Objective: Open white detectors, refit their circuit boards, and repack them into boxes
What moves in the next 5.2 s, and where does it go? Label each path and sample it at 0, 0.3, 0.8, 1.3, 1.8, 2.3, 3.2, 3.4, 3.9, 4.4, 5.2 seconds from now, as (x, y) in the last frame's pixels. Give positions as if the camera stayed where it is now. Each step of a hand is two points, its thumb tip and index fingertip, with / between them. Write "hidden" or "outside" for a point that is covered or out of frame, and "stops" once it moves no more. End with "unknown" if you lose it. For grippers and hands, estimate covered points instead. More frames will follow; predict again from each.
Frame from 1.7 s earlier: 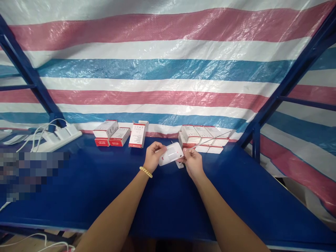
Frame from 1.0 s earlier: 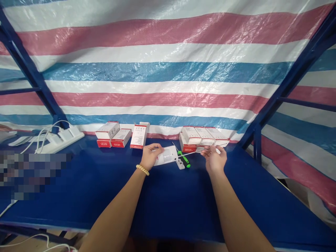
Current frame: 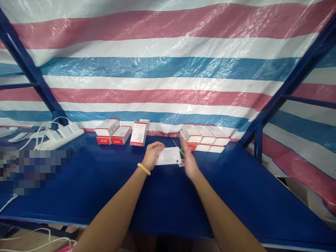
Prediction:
white detector with antenna: (168, 156) (169, 157) (170, 151) (157, 149) (159, 150) (161, 151) (163, 155) stops
green and black screwdriver: (181, 150) (181, 150) (181, 150) (180, 152) (180, 152) (180, 154) (182, 149) (182, 147) (184, 145) (193, 155) (191, 155)
left hand: (162, 146)/(162, 147) (167, 148)/(167, 150) (176, 161)/(173, 144) (163, 146)/(159, 141) (160, 143)/(161, 144) (163, 145)/(163, 144) (161, 149)/(156, 141) (160, 149)/(157, 142) (161, 148)/(157, 144) (160, 149)/(162, 145) (160, 148)/(160, 149)

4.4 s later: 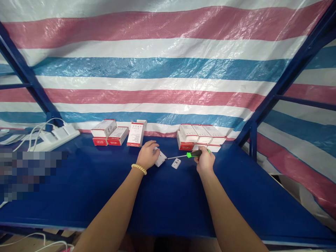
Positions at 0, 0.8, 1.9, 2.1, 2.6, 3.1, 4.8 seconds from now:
white detector with antenna: (160, 157) (160, 157) (159, 155) (159, 155) (157, 151) (159, 156) (156, 155)
green and black screwdriver: (190, 155) (188, 155) (188, 154) (188, 154) (186, 152) (186, 153) (182, 155)
left hand: (157, 149)/(159, 145) (158, 148)/(157, 149) (155, 147)/(155, 148) (155, 147)/(155, 148) (151, 144)/(154, 148) (153, 147)/(149, 148) (151, 147)/(148, 150)
right hand: (199, 146)/(201, 149) (197, 147)/(199, 149) (198, 147)/(200, 149) (198, 146)/(200, 149) (196, 146)/(199, 149) (197, 142)/(198, 149) (190, 146)/(192, 151)

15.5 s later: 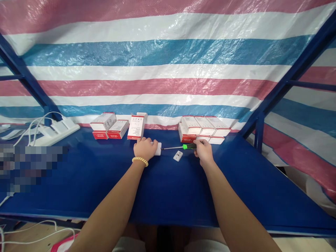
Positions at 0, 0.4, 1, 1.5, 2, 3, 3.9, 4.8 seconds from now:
white detector with antenna: (158, 149) (158, 149) (159, 151) (159, 146) (161, 148) (160, 146) (152, 142) (162, 143)
green and black screwdriver: hidden (187, 146) (191, 146) (192, 148) (188, 147) (188, 147) (192, 145) (194, 141)
left hand: (154, 140)/(152, 143) (154, 140)/(152, 143) (156, 139)/(155, 139) (162, 146)/(164, 144) (160, 142)/(161, 146) (163, 151)/(162, 140) (148, 134)/(155, 133) (167, 149)/(162, 136)

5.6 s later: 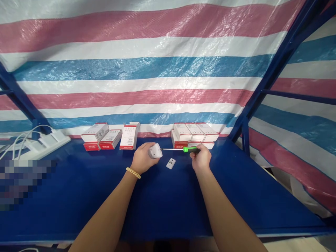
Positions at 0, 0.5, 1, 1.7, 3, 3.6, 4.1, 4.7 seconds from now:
white detector with antenna: (155, 151) (155, 151) (156, 152) (153, 154) (151, 153) stops
green and black screwdriver: (186, 149) (187, 149) (187, 150) (184, 151) (179, 150) stops
left hand: (158, 157)/(156, 144) (158, 158)/(156, 145) (157, 158)/(156, 145) (153, 159)/(155, 147) (150, 159)/(153, 148) (148, 161)/(152, 149) stops
right hand: (197, 146)/(200, 147) (197, 146)/(200, 146) (198, 146)/(201, 147) (198, 140)/(195, 145) (191, 147)/(190, 143) (188, 141)/(187, 146) (193, 140)/(190, 146) (190, 145)/(190, 143)

